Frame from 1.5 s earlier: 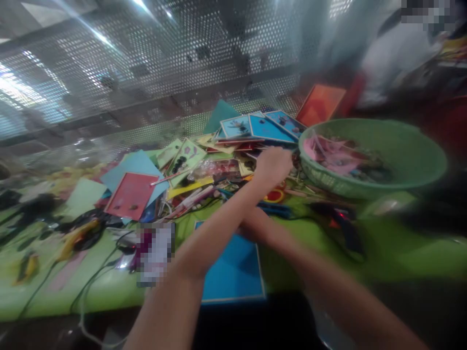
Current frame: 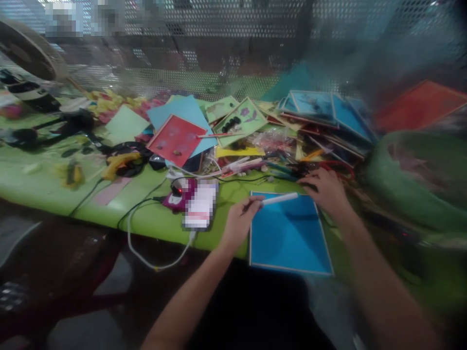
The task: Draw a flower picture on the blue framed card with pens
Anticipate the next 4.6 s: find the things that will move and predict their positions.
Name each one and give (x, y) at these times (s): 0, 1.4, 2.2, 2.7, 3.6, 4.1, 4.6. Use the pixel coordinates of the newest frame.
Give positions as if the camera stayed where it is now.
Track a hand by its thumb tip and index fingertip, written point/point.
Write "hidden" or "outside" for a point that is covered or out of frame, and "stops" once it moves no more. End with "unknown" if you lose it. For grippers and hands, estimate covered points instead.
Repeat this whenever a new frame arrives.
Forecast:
white marker with teal tip: (276, 200) (297, 200) (293, 204) (290, 204) (267, 192) (265, 191) (263, 190)
left hand: (260, 202)/(264, 199) (282, 211)/(278, 214) (277, 213)/(271, 224) (276, 214)/(269, 224) (266, 204)/(259, 212) unknown
right hand: (306, 184)/(298, 183) (288, 197)/(288, 204) (289, 198)/(286, 206) (292, 196)/(288, 206) (402, 172)/(404, 167) unknown

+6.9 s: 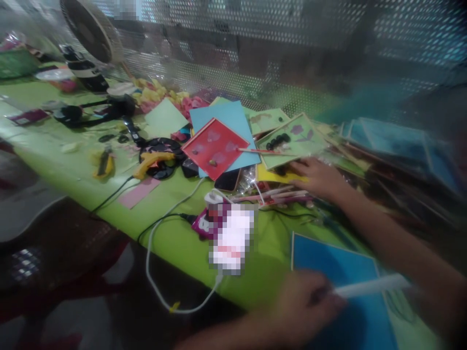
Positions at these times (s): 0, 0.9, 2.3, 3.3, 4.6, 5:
white marker with teal tip: (365, 287) (355, 276) (356, 273) (335, 254) hidden hidden
red marker pen: hidden hidden hidden (267, 172) (401, 273) outside
green framed card with purple flower and pebbles: (290, 141) (289, 144) (277, 128) (275, 142) stops
left hand: (347, 304)/(322, 307) (337, 292)/(321, 301) (337, 291)/(319, 298) (323, 270)/(315, 285) (344, 262)/(338, 259) (298, 244)/(292, 248)
right hand: (291, 184)/(287, 166) (289, 179)/(281, 180) (269, 161)/(261, 152) (275, 173)/(276, 178) (395, 269)/(379, 260) (465, 278)/(451, 280)

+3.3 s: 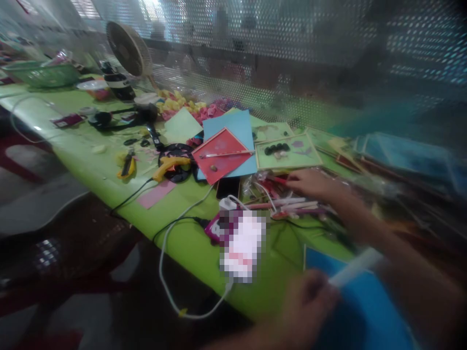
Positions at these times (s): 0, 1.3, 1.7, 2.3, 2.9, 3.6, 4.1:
red marker pen: (279, 181) (427, 297) outside (397, 314) (393, 314) (388, 310) (390, 308)
left hand: (339, 286)/(329, 302) (360, 280)/(353, 277) (310, 257)/(304, 260) (317, 324)/(323, 318) stops
right hand: (287, 183)/(287, 187) (420, 292)/(400, 281) outside (377, 301)/(381, 305) (371, 300)/(376, 306) (366, 298)/(370, 304) (366, 295)/(374, 303)

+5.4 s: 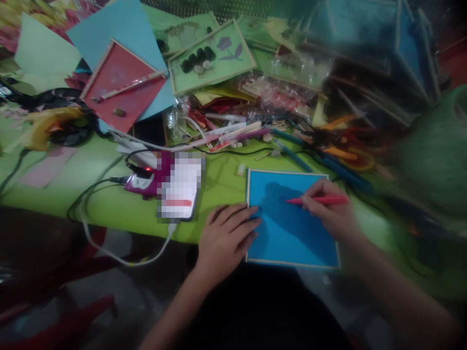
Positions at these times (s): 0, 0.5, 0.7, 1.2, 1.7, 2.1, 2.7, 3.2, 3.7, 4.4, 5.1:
red marker pen: (317, 201) (315, 202) (314, 200) (337, 187) (366, 174) (370, 186) (361, 183) (318, 187) stops
left hand: (255, 228)/(262, 222) (254, 228)/(262, 222) (255, 228)/(262, 223) (262, 214)/(269, 192) (257, 206)/(261, 180) (263, 198)/(267, 176) (263, 189)/(272, 171) (263, 192)/(272, 172) unknown
right hand: (300, 196)/(307, 201) (297, 197)/(303, 202) (297, 196)/(303, 201) (327, 183)/(323, 179) (367, 165)/(359, 166) (370, 181)/(355, 176) (343, 174)/(340, 177) (298, 185)/(307, 188) stops

